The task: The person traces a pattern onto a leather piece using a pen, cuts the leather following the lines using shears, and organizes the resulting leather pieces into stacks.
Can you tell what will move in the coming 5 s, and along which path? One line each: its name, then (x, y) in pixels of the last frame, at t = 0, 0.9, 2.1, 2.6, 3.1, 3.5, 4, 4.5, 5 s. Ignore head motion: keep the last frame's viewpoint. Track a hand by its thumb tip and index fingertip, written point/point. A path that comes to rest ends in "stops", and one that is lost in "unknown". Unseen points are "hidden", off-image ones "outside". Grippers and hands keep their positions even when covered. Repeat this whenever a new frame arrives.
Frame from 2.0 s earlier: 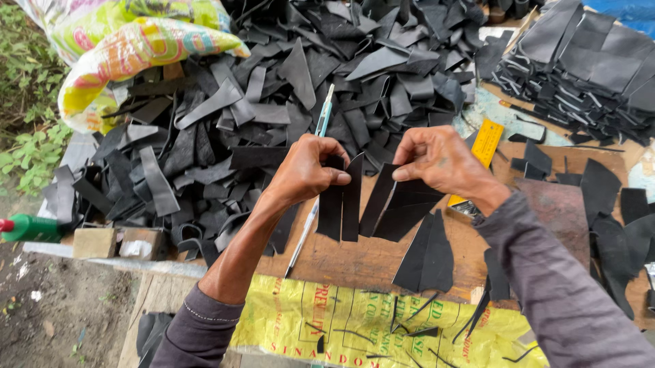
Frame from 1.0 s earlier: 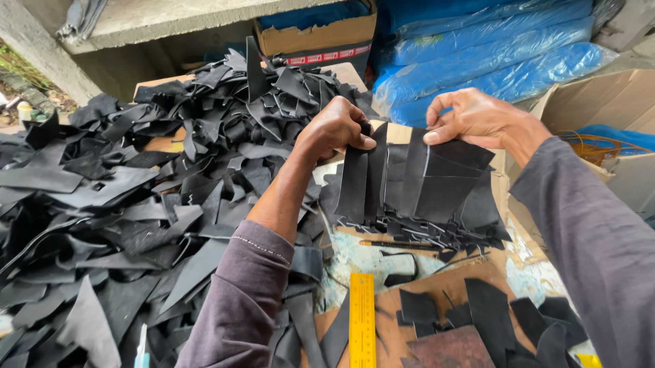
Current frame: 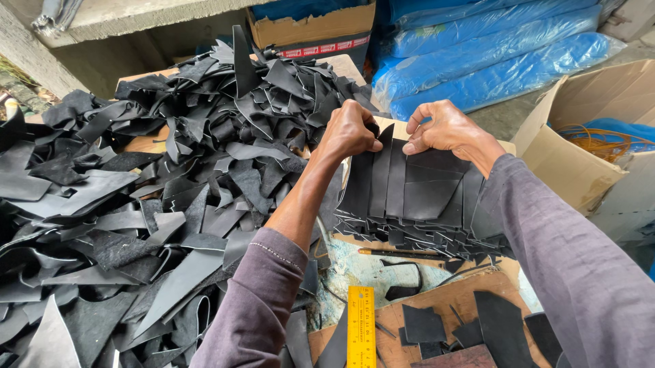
left hand: (379, 146)/(372, 129) (341, 225)/(341, 176) (339, 226)/(342, 190) (341, 227)/(342, 193) (341, 235)/(337, 197) (365, 240)/(366, 212) (288, 301)/(283, 281) outside outside
right hand: (408, 151)/(411, 133) (457, 201)/(458, 172) (387, 221)/(382, 211) (373, 236)/(378, 200) (392, 234)/(394, 203) (401, 242)/(406, 218) (445, 261)/(447, 250) outside outside

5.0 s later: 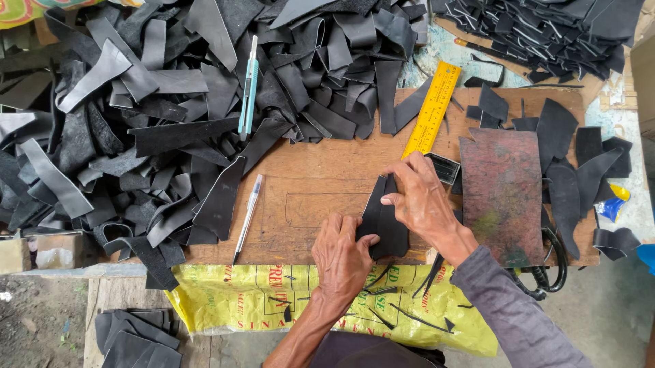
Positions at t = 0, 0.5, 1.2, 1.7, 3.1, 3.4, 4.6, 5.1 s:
triangular pair of black leather pieces: (384, 220) (385, 224) (452, 177) (537, 130) outside outside outside outside
left hand: (373, 237)/(359, 226) (373, 240)/(358, 222) (414, 218)/(404, 196) (497, 165)/(469, 141) outside outside outside outside
right hand: (384, 200)/(388, 172) (384, 198)/(391, 179) (490, 133)/(502, 98) (598, 80)/(623, 45) outside outside outside outside

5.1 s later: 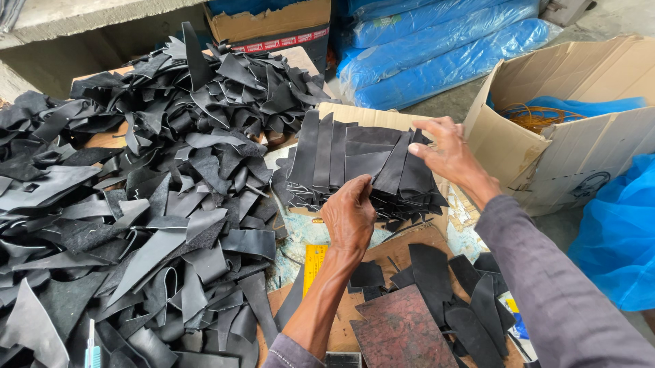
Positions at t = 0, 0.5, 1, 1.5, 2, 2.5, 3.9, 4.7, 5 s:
triangular pair of black leather pieces: (404, 167) (403, 170) (401, 176) (359, 240) hidden hidden hidden hidden hidden
left hand: (367, 186)/(368, 177) (375, 189)/(369, 179) (379, 195)/(371, 182) outside outside outside outside outside outside
right hand: (413, 151)/(415, 127) (411, 184)/(412, 162) (399, 198)/(409, 163) outside outside outside outside outside outside

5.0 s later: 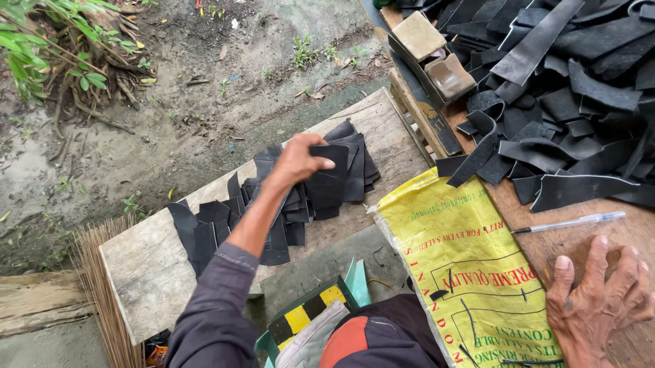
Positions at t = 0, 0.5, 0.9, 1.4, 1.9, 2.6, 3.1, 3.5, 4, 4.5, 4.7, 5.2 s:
black leather patch with cross seams: (327, 176) (323, 176) (302, 162) (242, 171) (219, 172) (219, 172) (219, 172) (219, 172) (219, 172) (219, 172) (219, 172) hidden
black leather patch with diagonal seam: (354, 172) (354, 172) (355, 170) (369, 167) (382, 179) (384, 180) (377, 182) (375, 181) (374, 175) (344, 183) stops
rectangular black leather patch with curved top: hidden hidden hidden (323, 156) (323, 156) (309, 109) (301, 169) (274, 134) (344, 173) (320, 102) (405, 168) outside
left hand: (330, 163)/(325, 147) (338, 172)/(340, 156) (329, 163)/(325, 152) (275, 175)/(272, 162) (314, 157)/(300, 132) (306, 107)/(301, 98) (298, 156)/(299, 148) (270, 117)/(273, 110) (344, 151)/(349, 145) (322, 110)/(325, 89) (403, 142)/(411, 122) outside
right hand: (567, 263)/(595, 247) (405, 237)/(406, 217) (358, 193)/(367, 171) (364, 186)/(367, 167) (376, 194)/(381, 179) (380, 194)/(384, 181) (376, 196)/(379, 182) (375, 195)/(376, 180) (367, 189)/(366, 181) (373, 187)/(370, 181) (428, 193)/(416, 179) outside

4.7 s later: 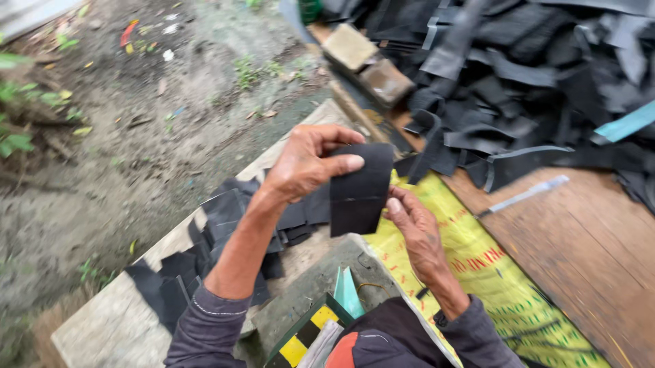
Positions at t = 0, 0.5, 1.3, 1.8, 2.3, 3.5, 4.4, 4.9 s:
rectangular black leather patch with curved top: (360, 189) outside outside (650, 274) (636, 272) (636, 275) outside outside
yellow try square: hidden outside outside outside outside outside outside (606, 283)
left hand: (357, 163)/(361, 142) outside (579, 256)/(587, 227) (588, 274)/(614, 252) (570, 270)/(590, 241) (601, 275)/(640, 249) (619, 335)/(612, 323) (560, 311)/(552, 319)
right hand: (391, 203)/(380, 191) outside (642, 319)/outside (625, 285)/outside (583, 291)/(636, 241) (582, 301)/(643, 247) outside outside

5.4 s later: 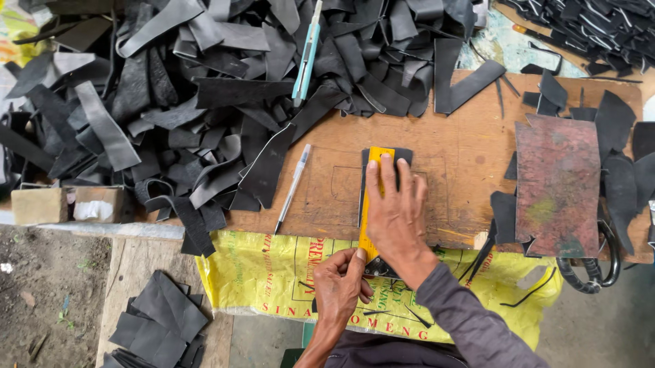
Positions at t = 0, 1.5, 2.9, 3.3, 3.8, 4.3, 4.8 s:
light blue utility knife: (307, 56) (307, 56) (307, 56) (307, 56) (327, 33) (331, 48) (365, 178)
left hand: (361, 251)/(369, 256) (359, 251)/(367, 247) (359, 253)/(367, 253) (349, 235)/(344, 237) (324, 66)/(315, 58) (323, 76)/(321, 69) (362, 183)/(365, 181)
right hand: (375, 200)/(375, 164) (375, 197)/(376, 164) (371, 217)/(377, 166) (372, 212)/(380, 159) (373, 211)/(379, 159) (371, 211)/(379, 159) (377, 209)/(377, 160)

